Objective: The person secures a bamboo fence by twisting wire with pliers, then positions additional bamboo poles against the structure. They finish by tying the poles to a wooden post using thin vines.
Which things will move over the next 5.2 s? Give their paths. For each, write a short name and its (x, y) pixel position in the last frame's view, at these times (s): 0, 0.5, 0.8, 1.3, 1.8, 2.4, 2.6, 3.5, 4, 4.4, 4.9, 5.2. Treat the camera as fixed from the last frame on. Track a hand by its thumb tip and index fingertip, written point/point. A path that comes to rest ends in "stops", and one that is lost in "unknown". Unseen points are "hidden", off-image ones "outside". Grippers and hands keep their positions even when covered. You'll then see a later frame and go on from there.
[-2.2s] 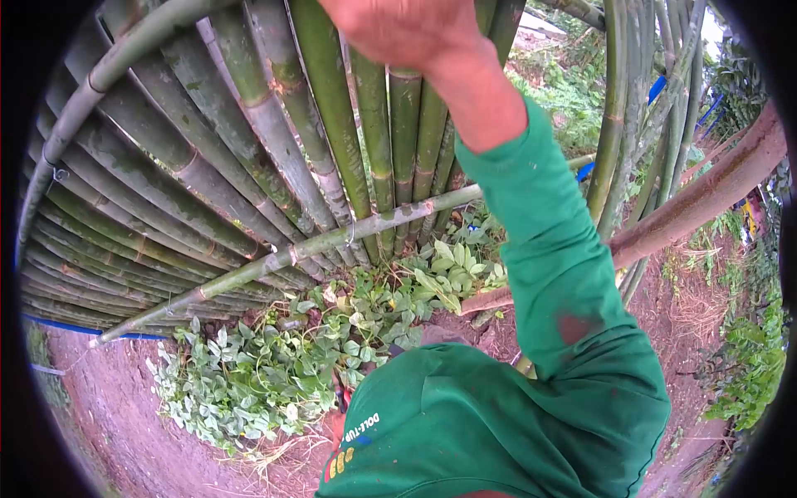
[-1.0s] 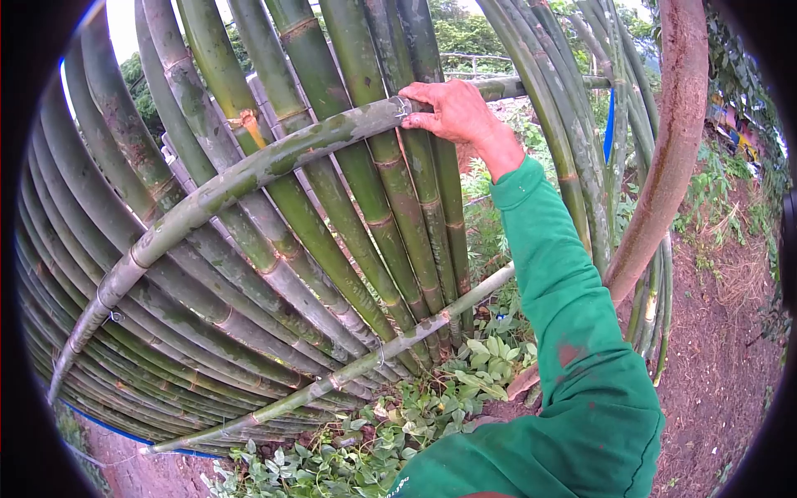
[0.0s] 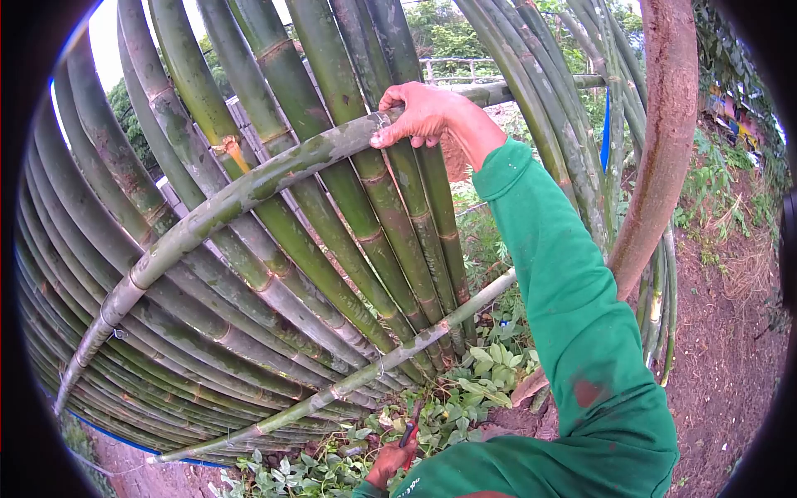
red and black pliers: (408, 433) (369, 285) (368, 158) (345, 186) (352, 209) (313, 393) (297, 380) (384, 353) (394, 339) (391, 341) (405, 353) (405, 353)
left hand: (415, 441)/(416, 446) (382, 339)/(370, 336) (344, 216)/(343, 198) (351, 223)/(347, 202) (358, 255)/(351, 239) (335, 400)/(339, 402) (321, 388)/(326, 389) (389, 351)/(385, 352) (400, 340)/(394, 347) (399, 340)/(392, 345) (556, 363)/(538, 326) (587, 338)/(570, 324)
right hand: (372, 145)/(387, 113) (385, 152)/(387, 105) (389, 142)/(387, 103) (391, 141)/(390, 105) (392, 138)/(390, 105) (404, 334)/(399, 318) (444, 397)/(436, 384) (544, 447)/(545, 446) (555, 437)/(554, 433) (560, 448)/(560, 441) outside outside

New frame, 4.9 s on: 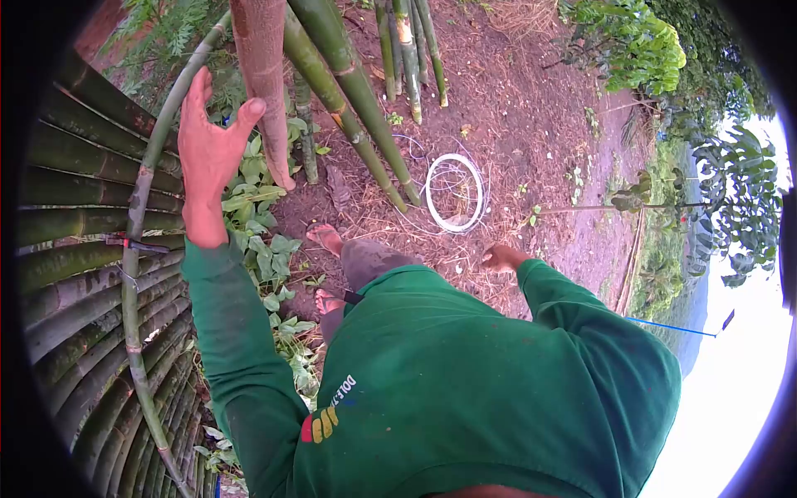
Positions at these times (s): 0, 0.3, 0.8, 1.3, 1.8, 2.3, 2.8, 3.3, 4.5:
left hand: (255, 104)/(207, 77) (292, 47)/(259, 47) (210, 64)/(191, 70) (199, 76)/(181, 92) (238, 74)/(205, 94) (225, 108)/(201, 124) (267, 87)/(245, 126) (336, 53)/(324, 72) (303, 23)/(302, 60)
right hand: (478, 267)/(481, 259) (475, 274)/(472, 265) (523, 257)/(520, 251) (533, 279)/(529, 276) (523, 127)/(518, 122) (501, 81)/(495, 78) (482, 76)/(479, 73) (440, 48)/(433, 49) outside

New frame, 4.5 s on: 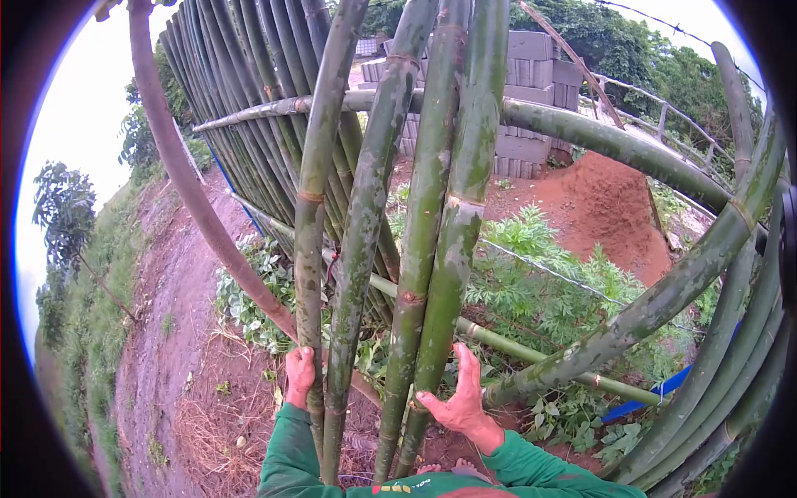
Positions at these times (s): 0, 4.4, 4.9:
slim olive-green bamboo pole: (311, 199) hidden (376, 201)

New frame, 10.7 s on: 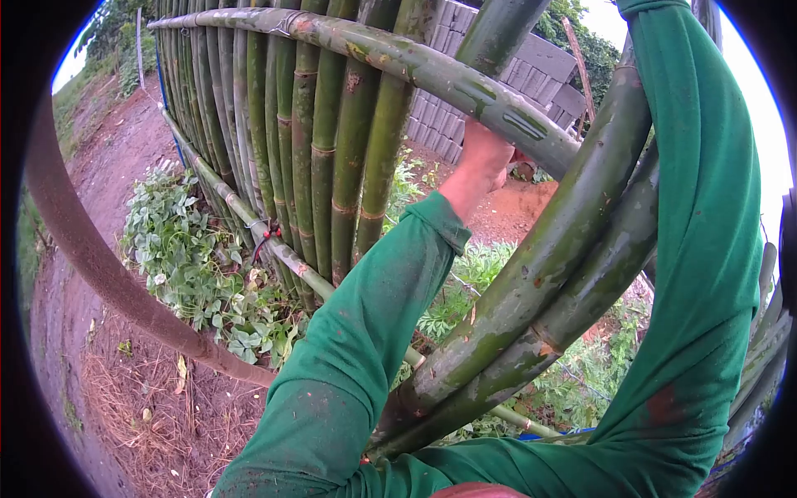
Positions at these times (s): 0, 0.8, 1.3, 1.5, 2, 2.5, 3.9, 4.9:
mottled green bamboo pole: hidden hidden hidden hidden (423, 207) (422, 217) (418, 225) (406, 263)

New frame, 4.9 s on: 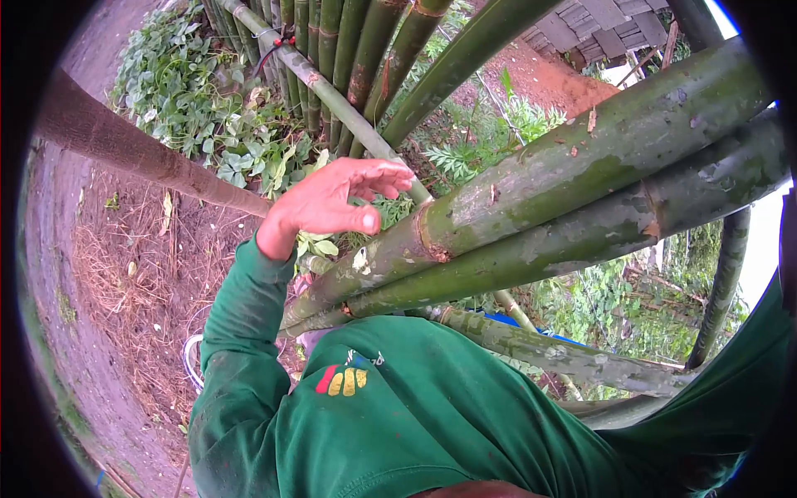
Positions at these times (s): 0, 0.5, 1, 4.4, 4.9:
thick green bamboo pole: (548, 174) hidden hidden hidden (549, 51)

